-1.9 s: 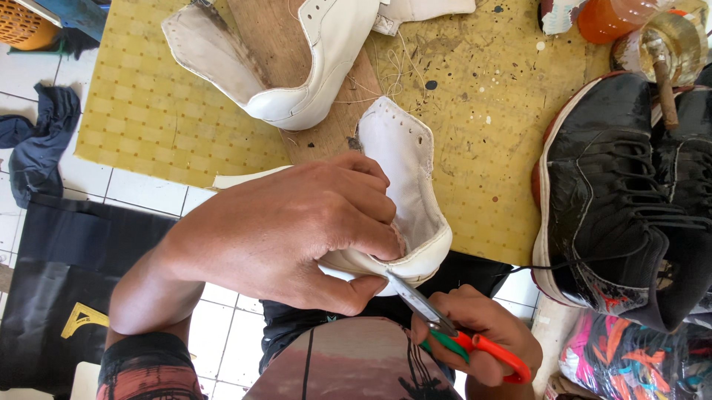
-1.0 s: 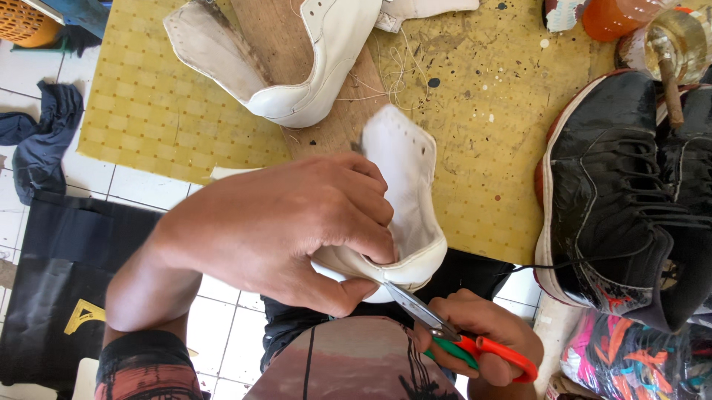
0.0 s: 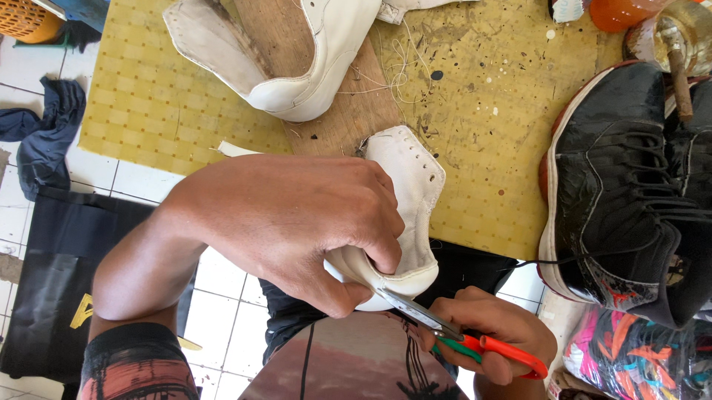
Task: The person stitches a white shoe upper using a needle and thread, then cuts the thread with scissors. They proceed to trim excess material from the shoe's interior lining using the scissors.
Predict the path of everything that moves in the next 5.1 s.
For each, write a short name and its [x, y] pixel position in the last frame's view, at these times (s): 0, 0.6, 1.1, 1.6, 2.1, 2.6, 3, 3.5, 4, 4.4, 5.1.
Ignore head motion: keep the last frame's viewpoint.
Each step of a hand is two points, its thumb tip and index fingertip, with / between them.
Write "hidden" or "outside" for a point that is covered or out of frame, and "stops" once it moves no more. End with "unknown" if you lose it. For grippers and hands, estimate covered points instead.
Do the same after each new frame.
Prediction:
right hand: [496, 368]/[428, 353] [500, 370]/[427, 353] [499, 370]/[431, 357] [492, 367]/[432, 355] [487, 371]/[426, 347] [498, 367]/[431, 354] [494, 367]/[428, 353] [491, 369]/[426, 348] [504, 374]/[434, 354] [480, 361]/[441, 354] [493, 362]/[436, 355]

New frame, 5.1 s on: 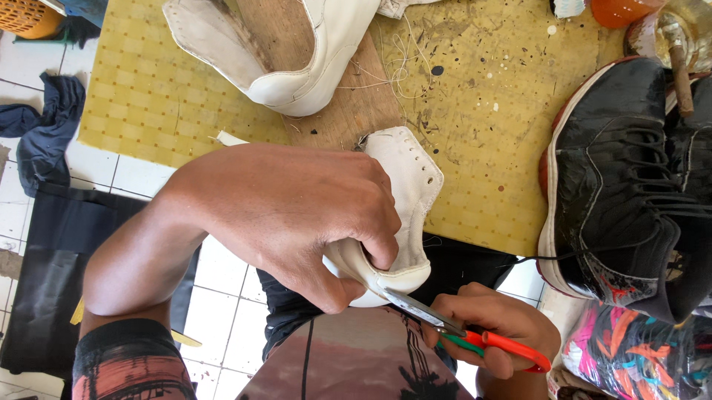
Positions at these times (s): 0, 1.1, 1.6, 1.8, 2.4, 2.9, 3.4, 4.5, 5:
white leather shoe upper: [397, 222] [394, 223] [395, 221] [395, 222] [396, 222] [397, 217] [388, 251] [342, 237] [336, 221]
scissors with red and green handles: [457, 329] [451, 333] [454, 333] [454, 332] [451, 332] [450, 331] [511, 256] [521, 286] [521, 266]
left hand: [340, 280]/[327, 239] [338, 279]/[321, 239] [336, 278]/[319, 240] [339, 279]/[321, 238] [342, 279]/[328, 238] [346, 279]/[328, 239] [407, 271]/[345, 253] [294, 247]/[334, 220] [330, 273]/[334, 223]
right hand: [491, 354]/[434, 349] [489, 364]/[428, 352] [492, 366]/[430, 351] [492, 366]/[431, 350] [486, 360]/[426, 352] [492, 368]/[424, 345] [428, 296]/[477, 254] [409, 306]/[433, 271] [461, 322]/[492, 260]

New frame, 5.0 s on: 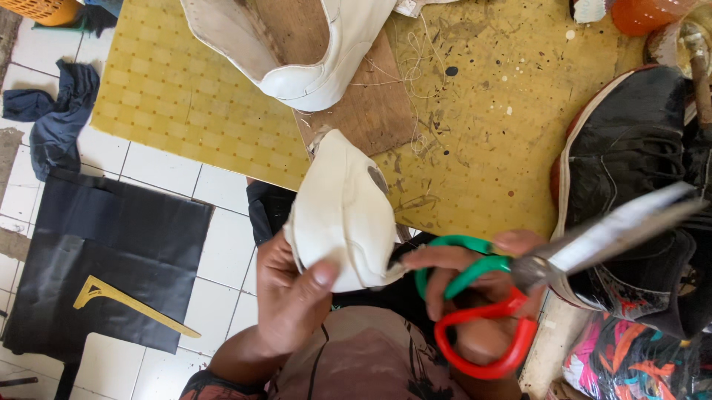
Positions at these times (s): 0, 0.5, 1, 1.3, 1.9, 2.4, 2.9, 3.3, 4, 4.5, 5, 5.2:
white leather shoe upper: [343, 217] [353, 243] [352, 247] [351, 243] [353, 244] [352, 246] [355, 237] [356, 235] [358, 233] [357, 239] stops
scissors with red and green handles: [530, 271] [459, 353] [438, 341] [436, 342] [434, 342] [433, 341] [435, 341] stops
left hand: [334, 268]/[340, 218] [327, 245]/[350, 221] [334, 248]/[342, 251] [334, 252]/[334, 259] [345, 256]/[339, 263] [344, 259]/[334, 266] [344, 252]/[331, 265] [347, 258]/[329, 267] [351, 257]/[330, 266] [346, 248]/[336, 263] [348, 248]/[333, 264] [348, 248]/[337, 260]
right hand: [465, 325]/[500, 264] [499, 376]/[425, 373] [487, 350]/[411, 376] [448, 369]/[411, 379] [462, 355]/[407, 372] [454, 362]/[412, 366] [469, 353]/[412, 373] [472, 350]/[413, 374] [457, 347]/[413, 365] [471, 352]/[413, 365] [479, 348]/[417, 372] [469, 346]/[417, 370]

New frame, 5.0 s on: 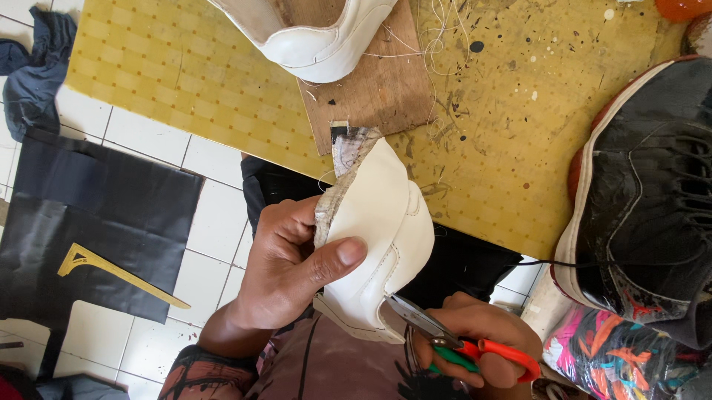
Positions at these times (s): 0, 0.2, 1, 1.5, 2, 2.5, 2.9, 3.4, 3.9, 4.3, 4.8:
white leather shoe upper: [373, 234] [372, 235] [371, 236] [373, 227] [365, 221] [367, 219] [370, 218] stops
left hand: [362, 244]/[342, 259] [362, 244]/[347, 254] [361, 248]/[340, 260] [362, 270]/[347, 270] [356, 274]/[326, 280] [360, 271]/[330, 277] [362, 271]/[325, 281] [362, 272]/[327, 282] [362, 273]/[318, 283] [362, 275]/[326, 282] [365, 272]/[324, 280]
right hand: [505, 362]/[424, 371] [497, 361]/[424, 370] [490, 367]/[425, 359] [501, 380]/[424, 379] [505, 373]/[422, 379] [485, 374]/[415, 368] [478, 356]/[413, 362] [461, 375]/[414, 362] [490, 386]/[412, 370] [482, 386]/[409, 367] [479, 386]/[414, 362]

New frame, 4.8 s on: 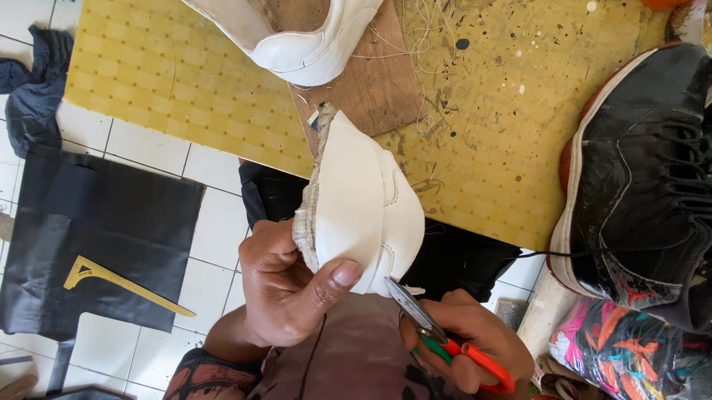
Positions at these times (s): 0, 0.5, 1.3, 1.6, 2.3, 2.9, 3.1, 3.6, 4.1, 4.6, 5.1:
white leather shoe upper: [357, 208] [360, 204] [362, 204] [362, 205] [366, 207] [367, 208] [366, 208] [365, 205] [365, 206] [366, 206] [371, 204]
left hand: [355, 265]/[316, 276] [357, 264]/[327, 272] [362, 267]/[346, 269] [361, 267]/[338, 274] [366, 267]/[333, 277] [368, 276]/[343, 279] [367, 277]/[343, 278] [365, 275]/[345, 277] [363, 275]/[345, 276] [366, 279]/[339, 282] [377, 281]/[352, 283]
right hand: [467, 369]/[410, 354] [483, 364]/[405, 362] [470, 363]/[402, 357] [471, 371]/[416, 358] [474, 373]/[414, 366] [479, 365]/[404, 359] [469, 365]/[408, 361] [478, 371]/[403, 371] [477, 375]/[400, 368] [469, 375]/[394, 356] [491, 374]/[401, 367]

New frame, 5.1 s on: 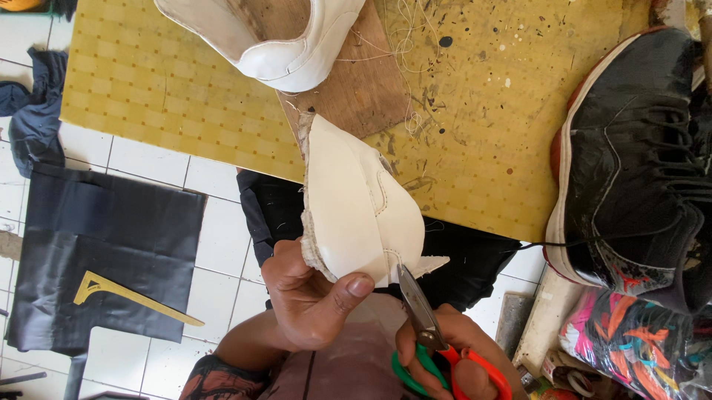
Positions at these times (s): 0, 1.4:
scissors with red and green handles: [433, 338] [467, 343]
left hand: [367, 281]/[344, 285] [338, 292]/[325, 285]
right hand: [475, 367]/[395, 365] [482, 369]/[425, 352]

